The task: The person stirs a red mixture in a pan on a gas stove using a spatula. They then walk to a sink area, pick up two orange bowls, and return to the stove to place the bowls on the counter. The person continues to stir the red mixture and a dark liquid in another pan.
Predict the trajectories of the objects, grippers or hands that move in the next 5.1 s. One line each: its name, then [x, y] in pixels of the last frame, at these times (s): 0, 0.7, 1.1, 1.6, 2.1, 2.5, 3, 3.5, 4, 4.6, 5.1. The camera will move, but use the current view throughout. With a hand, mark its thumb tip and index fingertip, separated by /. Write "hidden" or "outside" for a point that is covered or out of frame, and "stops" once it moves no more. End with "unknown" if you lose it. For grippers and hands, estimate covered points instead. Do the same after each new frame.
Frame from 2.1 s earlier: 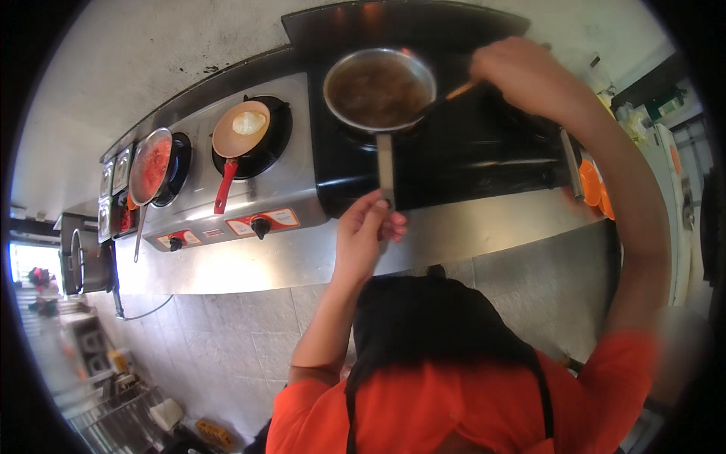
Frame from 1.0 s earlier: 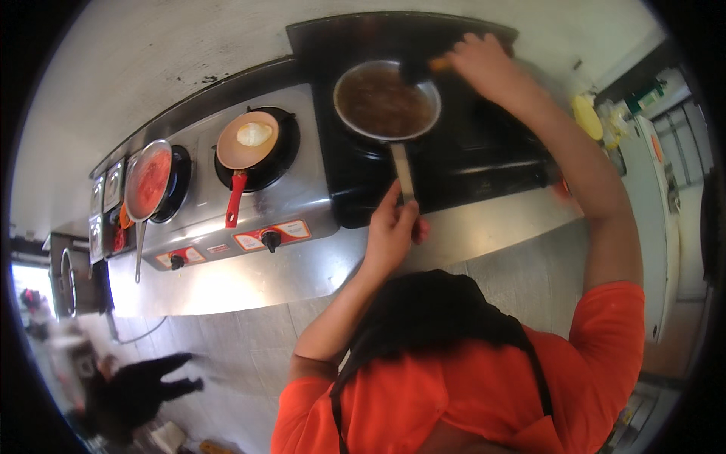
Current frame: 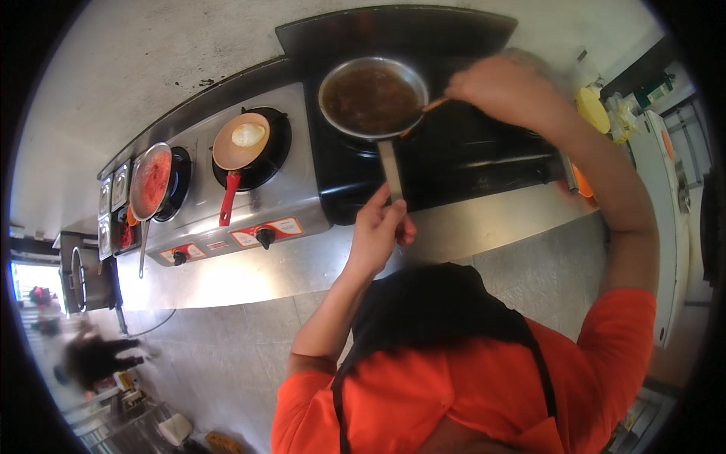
steel frying pan with dark sauce: [373, 99] [374, 99] [374, 93] [376, 96] [375, 99] [377, 100] [394, 105] [389, 103] [377, 100] stops
black spatula with wooden handle: [428, 108] [434, 69] [397, 84] [411, 123] [406, 85] [403, 98] [420, 90] [439, 81] [392, 64] [390, 88] [434, 105]
left hand: [401, 202]/[399, 183] [409, 202]/[407, 182] [403, 199]/[405, 186] [407, 201]/[411, 191] [404, 204]/[408, 191] [404, 206]/[402, 191] [398, 193]/[402, 191] [385, 179]/[394, 179] [393, 206]/[381, 184] [384, 205]/[375, 182] [391, 204]/[384, 181]
right hand: [476, 91]/[459, 90] [471, 60]/[464, 59] [438, 83]/[421, 73] [458, 122]/[455, 122] [454, 93]/[444, 89] [452, 107]/[438, 99] [466, 119]/[452, 102] [479, 99]/[469, 91] [425, 58]/[418, 55] [428, 59]/[413, 64] [465, 87]/[465, 87]

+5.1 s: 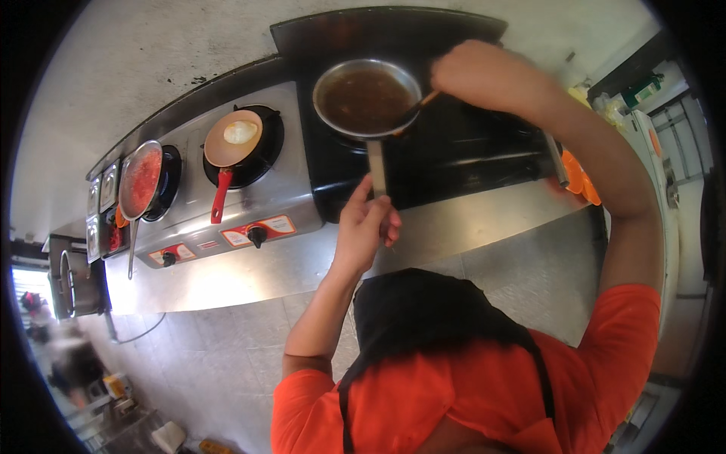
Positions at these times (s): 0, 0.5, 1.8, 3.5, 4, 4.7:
black spatula with wooden handle: [424, 101] [400, 63] [381, 68] [421, 100] [426, 104] [569, 271]
left hand: [384, 199]/[376, 177] [379, 199]/[368, 177] [397, 199]/[401, 188] [386, 196]/[392, 195] [399, 233]/[403, 228] [525, 290]/[518, 283]
right hand: [455, 82]/[454, 83] [419, 55]/[420, 55] [411, 58]/[408, 58] [455, 128]/[451, 113] [459, 129]/[456, 115] [573, 294]/[567, 279]

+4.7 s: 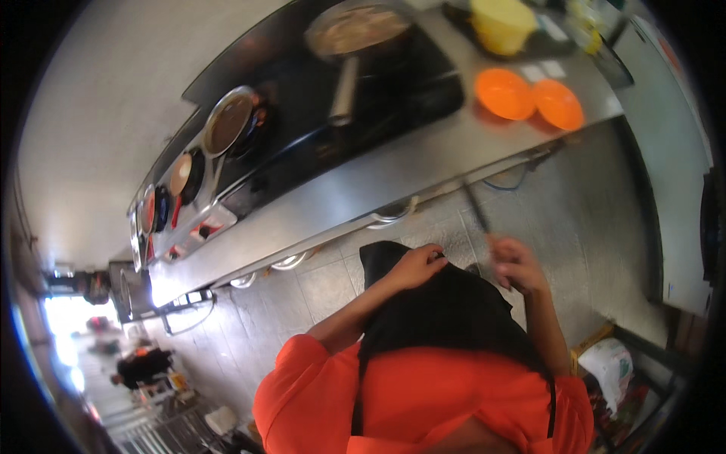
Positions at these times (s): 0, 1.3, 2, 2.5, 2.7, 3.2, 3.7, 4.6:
black spatula with wooden handle: [488, 233] outside hidden hidden hidden hidden hidden hidden
left hand: [443, 262]/[441, 253] [615, 88]/[604, 84] [668, 107]/[664, 106] unknown
right hand: [497, 267]/[488, 244] outside [671, 151]/[668, 149] unknown

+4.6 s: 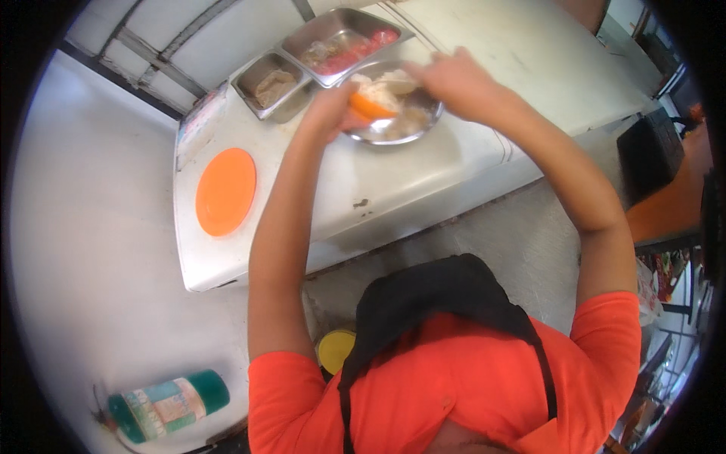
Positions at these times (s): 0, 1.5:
small orange bowl: [372, 103] [339, 96]
white rice paddle: [406, 77] [427, 44]
left hand: [355, 84]/[362, 96] [318, 104]/[326, 91]
right hand: [433, 84]/[413, 72] [449, 53]/[444, 46]

